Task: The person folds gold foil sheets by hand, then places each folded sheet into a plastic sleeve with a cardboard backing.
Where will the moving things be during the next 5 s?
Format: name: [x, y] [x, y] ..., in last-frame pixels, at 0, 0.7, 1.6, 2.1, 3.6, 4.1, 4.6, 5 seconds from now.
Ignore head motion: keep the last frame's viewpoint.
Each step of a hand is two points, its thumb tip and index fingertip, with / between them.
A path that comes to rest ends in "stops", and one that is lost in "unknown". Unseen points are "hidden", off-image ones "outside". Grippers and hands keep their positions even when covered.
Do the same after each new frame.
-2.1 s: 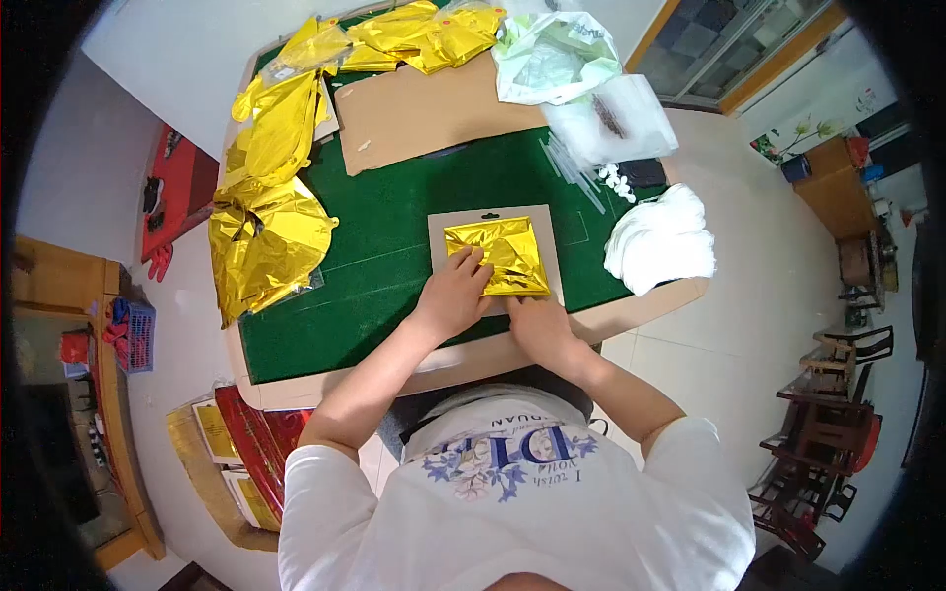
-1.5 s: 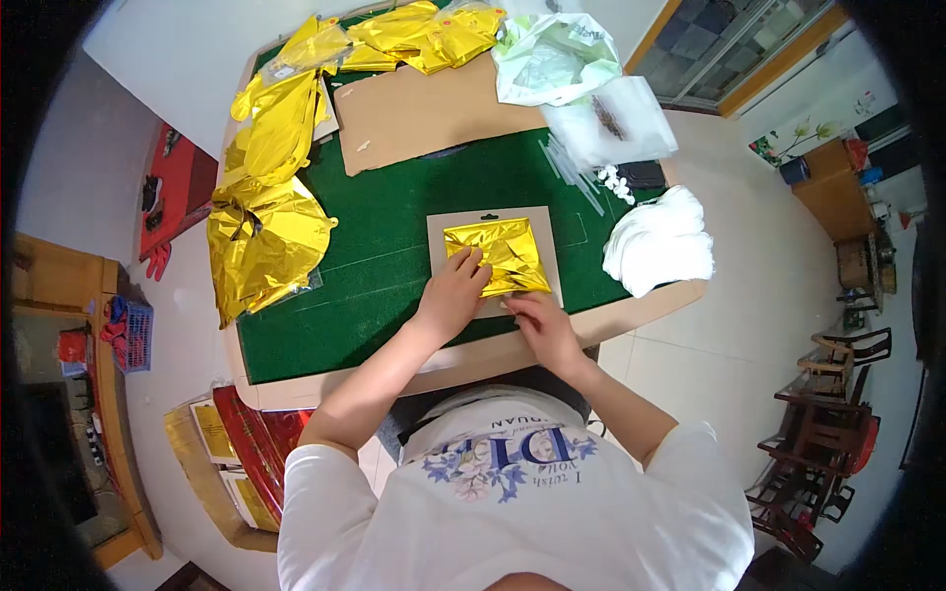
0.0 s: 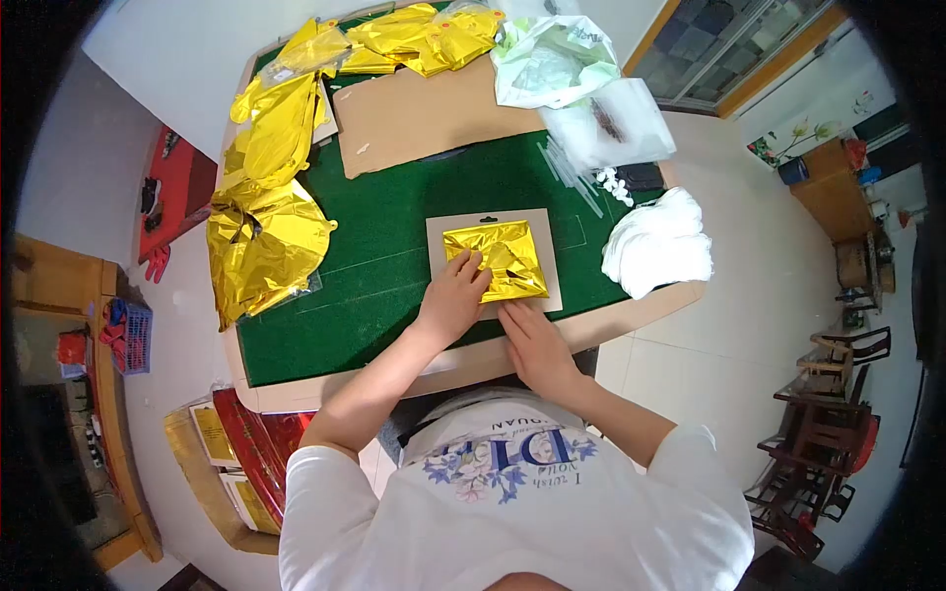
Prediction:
folded gold foil sheet: [495, 262] [495, 262] [495, 262] [495, 263] [486, 267] [489, 266] [493, 266] [481, 248]
brown cardboard backing card: [492, 264] [492, 264] [492, 264] [492, 264] [492, 264] [492, 264] [492, 264] [479, 250]
left hand: [478, 301]/[487, 270] [485, 303]/[485, 272] [479, 304]/[486, 270] [492, 304]/[488, 271] [482, 275]/[469, 236] [490, 266]/[471, 230] [486, 265]/[476, 227] [468, 246]/[455, 210]
right hand: [510, 343]/[505, 310] [495, 329]/[495, 302] [505, 348]/[506, 310] [495, 339]/[498, 301] [495, 261]/[491, 230] [494, 263]/[492, 230] [550, 226]/[557, 210] [518, 191]/[524, 190]

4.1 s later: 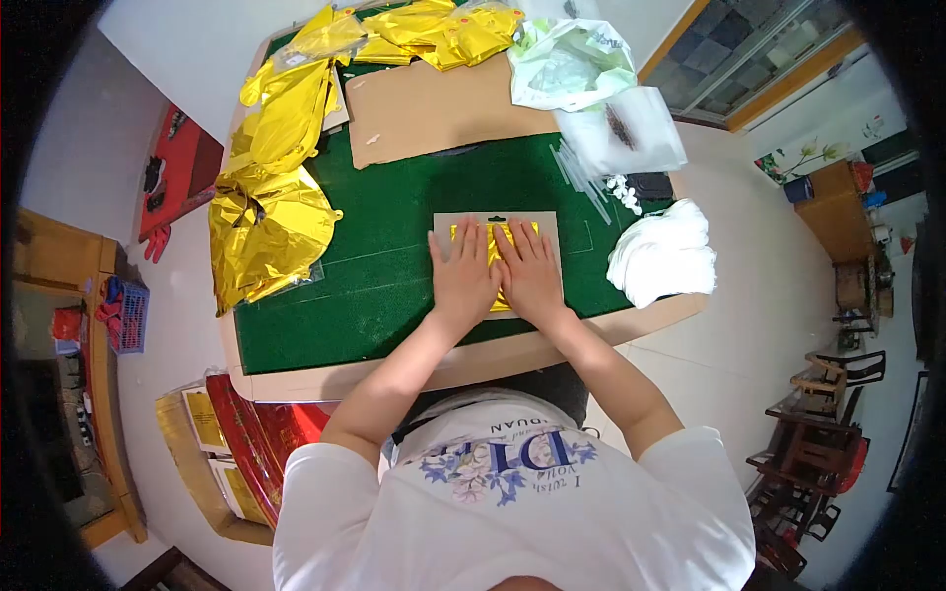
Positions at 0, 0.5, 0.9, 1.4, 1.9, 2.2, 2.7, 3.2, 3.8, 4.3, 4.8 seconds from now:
folded gold foil sheet: [495, 266] [499, 266] [487, 247] [490, 248] [479, 253] [479, 252] [477, 253] [483, 252] stops
brown cardboard backing card: [498, 264] [498, 264] [486, 249] stops
clear plastic sleeve: hidden hidden hidden hidden hidden hidden hidden hidden [618, 136] [613, 133] [540, 168]
left hand: [496, 266]/[479, 228] [492, 265]/[484, 226] [475, 244]/[464, 207] [483, 245]/[464, 208] [454, 268]/[448, 235] [450, 278]/[440, 240] [467, 264]/[452, 224] unknown
right hand: [500, 263]/[500, 229] [558, 229]/[566, 214] [528, 192]/[533, 191] [507, 203]/[504, 183] [487, 238]/[477, 212] [484, 238]/[475, 211] [485, 241]/[476, 213] [531, 180]/[528, 168] [592, 160]/[605, 152] [608, 153]/[614, 152] [591, 147]/[594, 142]

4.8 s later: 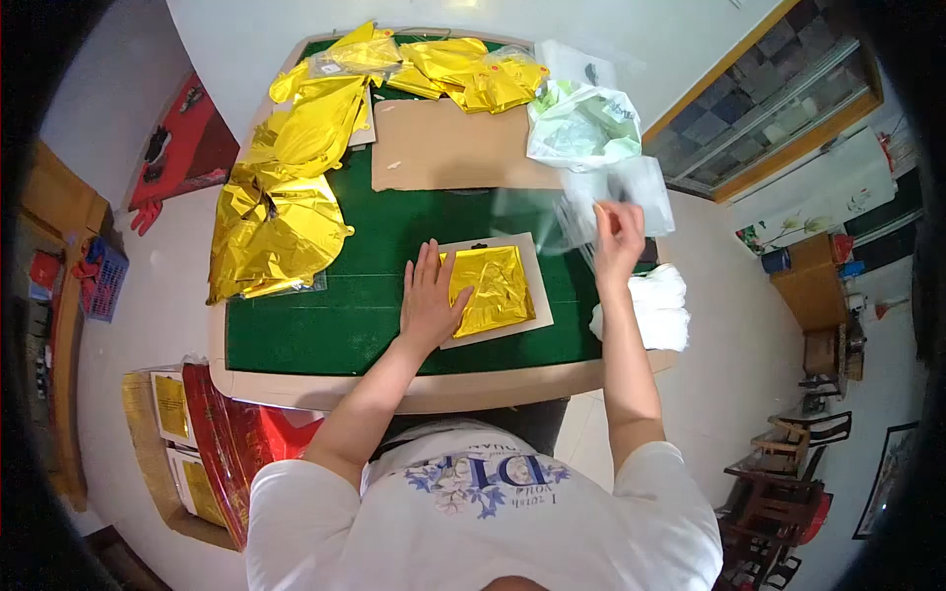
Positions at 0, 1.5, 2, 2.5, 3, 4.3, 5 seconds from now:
clear plastic sleeve: [550, 222] [514, 215] [499, 218] [492, 220] [486, 212] [458, 213] [448, 215]
left hand: [467, 289]/[448, 250] [451, 282]/[434, 244] [445, 280]/[432, 243] [422, 246]/[420, 240] [422, 247]/[420, 247] [396, 252]/[393, 252] [390, 261]/[390, 267]
right hand: [598, 209]/[601, 206] [551, 227]/[553, 224] [534, 242]/[534, 237] [530, 247]/[529, 239] [501, 353]/[514, 343] [473, 347]/[482, 341] [464, 360]/[468, 350]

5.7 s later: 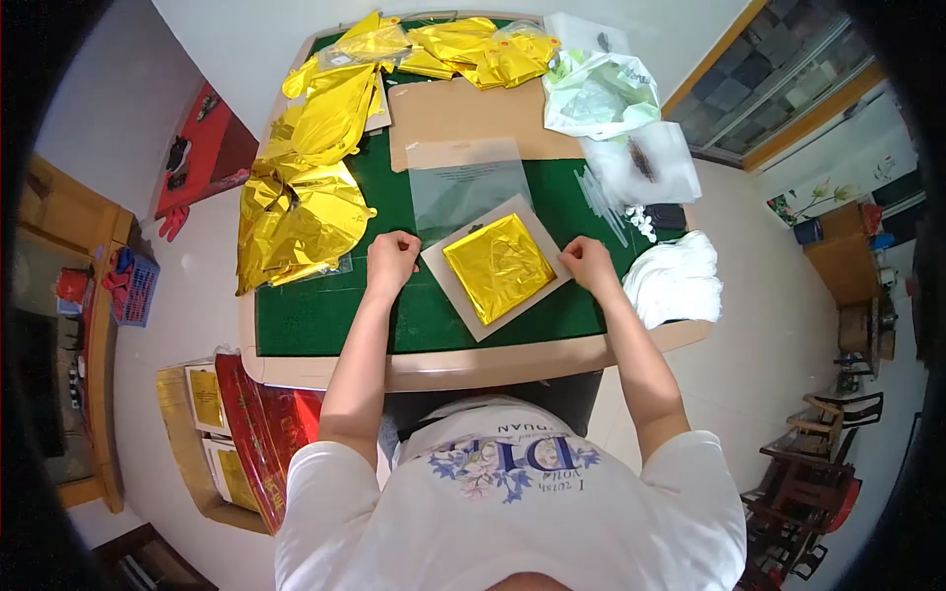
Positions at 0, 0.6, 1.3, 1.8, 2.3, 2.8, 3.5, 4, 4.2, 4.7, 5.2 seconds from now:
folded gold foil sheet: [500, 267] [502, 266] [503, 262] [501, 263] [502, 264] [495, 263] [489, 280] [497, 292] [499, 295] stops
brown cardboard backing card: [497, 266] [501, 269] [500, 266] [498, 266] [496, 267] [490, 266] [484, 283] [490, 292] stops
clear plastic sleeve: [469, 189] [472, 192] [469, 189] [471, 194] [467, 192] [463, 198] [477, 213] [485, 219] [487, 227] [486, 254] [489, 279]
left hand: [415, 242]/[416, 246] [418, 248]/[422, 252] [438, 244]/[441, 226] [442, 233]/[438, 229] [447, 245]/[443, 242] [426, 247]/[412, 224] [418, 239]/[407, 226] [425, 250]/[426, 255] [428, 256]/[429, 265] [429, 287]/[431, 294] [433, 312]/[435, 318]
right hand: [559, 256]/[567, 257] [563, 264]/[567, 266] [560, 263]/[565, 267] [558, 266]/[561, 269] [557, 269]/[562, 272] [560, 249]/[565, 251] [543, 245]/[543, 250] [551, 255]/[551, 261] [551, 265]/[552, 269] [554, 289]/[555, 292] [558, 311]/[560, 314]

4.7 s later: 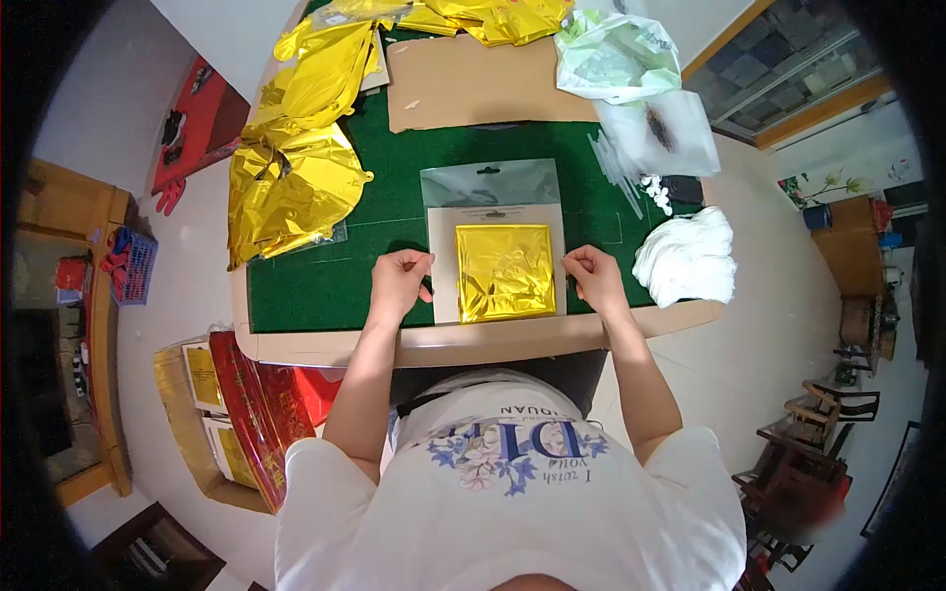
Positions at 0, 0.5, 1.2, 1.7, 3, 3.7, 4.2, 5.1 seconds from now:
folded gold foil sheet: [504, 272] [508, 272] [500, 246] stops
brown cardboard backing card: [497, 264] [498, 264] [490, 239] stops
clear plastic sleeve: [492, 222] [495, 249] [487, 232] stops
left hand: [430, 257]/[432, 264] [434, 284]/[435, 290] [438, 230]/[441, 200] [443, 216]/[448, 204] [447, 216]/[449, 206] [452, 219]/[452, 211] [448, 239]/[457, 211] [453, 238]/[455, 207]
right hand: [564, 260]/[565, 264] [567, 285]/[569, 287] [500, 267]/[492, 242] [501, 291]/[480, 271] [480, 243]/[468, 212] [481, 239]/[467, 209] unknown

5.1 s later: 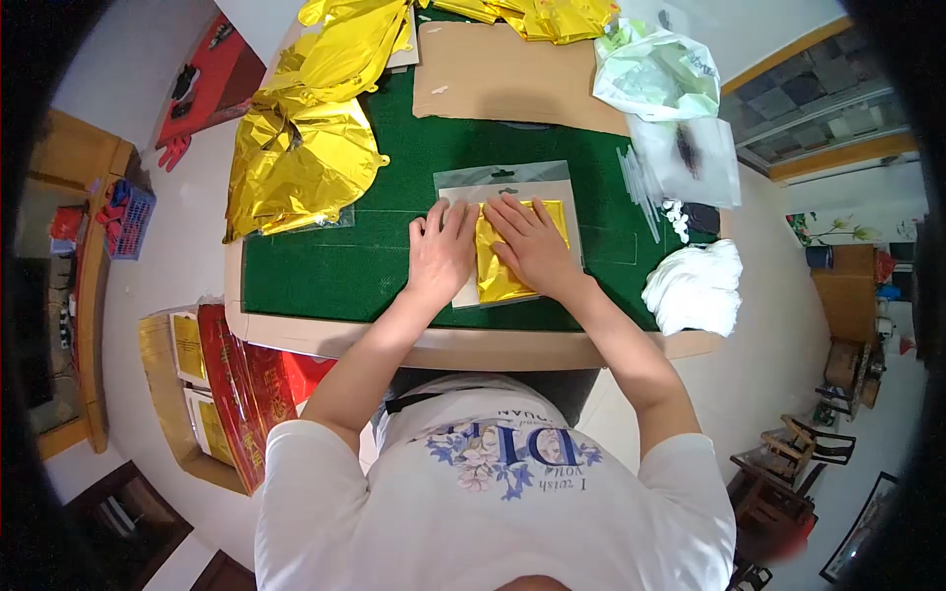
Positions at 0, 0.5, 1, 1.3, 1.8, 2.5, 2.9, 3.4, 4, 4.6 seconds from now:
folded gold foil sheet: [522, 251] [520, 251] [524, 250] [517, 252] [513, 266] [515, 278] [517, 269] [515, 255] [522, 250] [516, 239]
brown cardboard backing card: [510, 242] [510, 243] [510, 244] [506, 244] [504, 256] [508, 267] [512, 260] [508, 248] stops
clear plastic sleeve: [508, 233] [508, 236] [508, 236] [504, 234] [505, 246] [509, 257] [512, 252] [508, 245] stops
left hand: [467, 238]/[474, 207] [469, 235]/[474, 207] [478, 239]/[473, 208] [458, 222]/[444, 182] [431, 214]/[412, 185] [444, 282]/[445, 274] [454, 315]/[442, 268] [461, 307]/[437, 262] [511, 313]/[519, 285] [502, 308]/[512, 283]
right hand: [496, 246]/[488, 208] [520, 237]/[517, 199] [568, 215]/[573, 190] [572, 207]/[576, 197] [575, 227]/[576, 230] [570, 289]/[572, 278] [566, 313]/[578, 273] [569, 305]/[588, 265] [514, 349]/[506, 329] [518, 346]/[510, 325]

